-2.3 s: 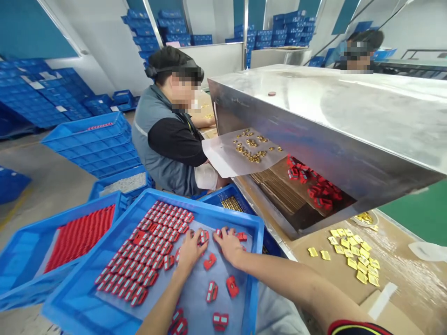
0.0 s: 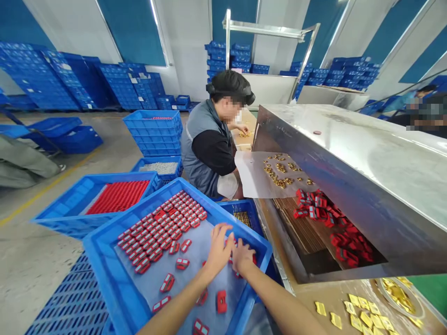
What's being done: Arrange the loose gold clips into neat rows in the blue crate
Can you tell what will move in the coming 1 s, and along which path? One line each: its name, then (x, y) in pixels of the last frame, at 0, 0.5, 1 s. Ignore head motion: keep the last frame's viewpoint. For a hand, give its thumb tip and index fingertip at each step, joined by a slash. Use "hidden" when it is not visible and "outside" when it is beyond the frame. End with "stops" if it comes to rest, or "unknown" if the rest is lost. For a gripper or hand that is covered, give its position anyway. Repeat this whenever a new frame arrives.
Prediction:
handful of red toy car shells: hidden (233, 245) (223, 255)
left hand: (231, 237)/(234, 231) (235, 242)/(234, 236) (215, 234)/(234, 246)

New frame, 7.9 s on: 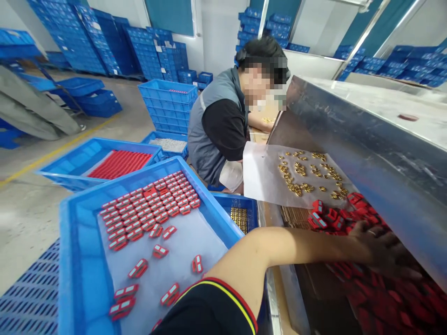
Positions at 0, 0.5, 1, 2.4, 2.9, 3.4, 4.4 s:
blue crate of red toy car shells: (150, 251) (160, 251) (153, 251) stops
white paper sheet with gold pieces: (297, 175) (297, 175) (297, 175) hidden (278, 170) (292, 172) (292, 172)

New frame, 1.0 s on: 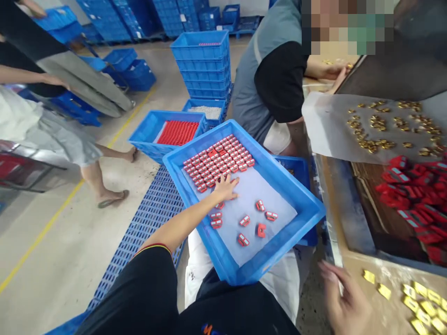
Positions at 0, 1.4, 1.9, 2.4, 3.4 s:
white paper sheet with gold pieces: (381, 128) hidden (353, 124) (373, 125) (373, 125)
right hand: (325, 272)/(318, 263) (259, 214)/(254, 209) (265, 214)/(258, 212) (258, 228)/(254, 205) (410, 168)/(402, 164)

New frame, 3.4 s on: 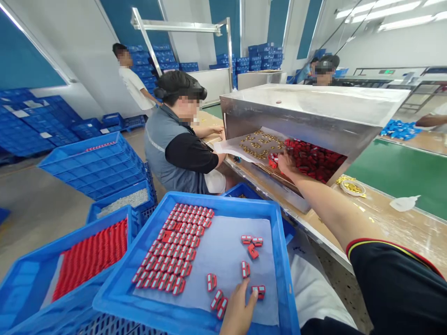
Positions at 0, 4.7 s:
left hand: (254, 290)/(249, 278) outside
right hand: (280, 157)/(277, 157) (173, 319)/(181, 328)

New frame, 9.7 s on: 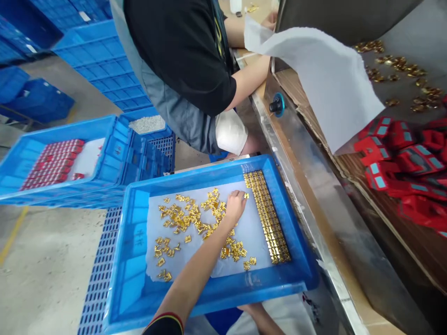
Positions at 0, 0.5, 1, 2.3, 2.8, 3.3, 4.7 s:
left hand: (244, 199)/(246, 196) (246, 195)/(247, 190) (218, 209)/(222, 206) (230, 205)/(234, 200) (234, 208)/(240, 205) (234, 209)/(242, 205) (224, 214)/(230, 209)

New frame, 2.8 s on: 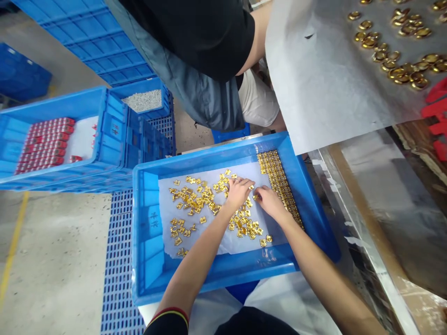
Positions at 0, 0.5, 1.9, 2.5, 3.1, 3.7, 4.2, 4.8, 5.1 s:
short row of gold clips: hidden (254, 191) (256, 191) (254, 189) (257, 191) (265, 187) (267, 185) stops
left hand: (249, 189)/(256, 186) (250, 190)/(258, 186) (240, 195)/(245, 190) (248, 186)/(248, 183) (249, 187)/(253, 184) (258, 183)/(262, 180) (260, 184)/(265, 179) stops
right hand: (258, 198)/(254, 194) (255, 194)/(261, 194) (257, 210)/(253, 202) (256, 204)/(264, 209) (259, 200)/(263, 206) (264, 195)/(267, 202) (267, 193)/(269, 199) (265, 202)/(266, 204) (264, 204)/(263, 200)

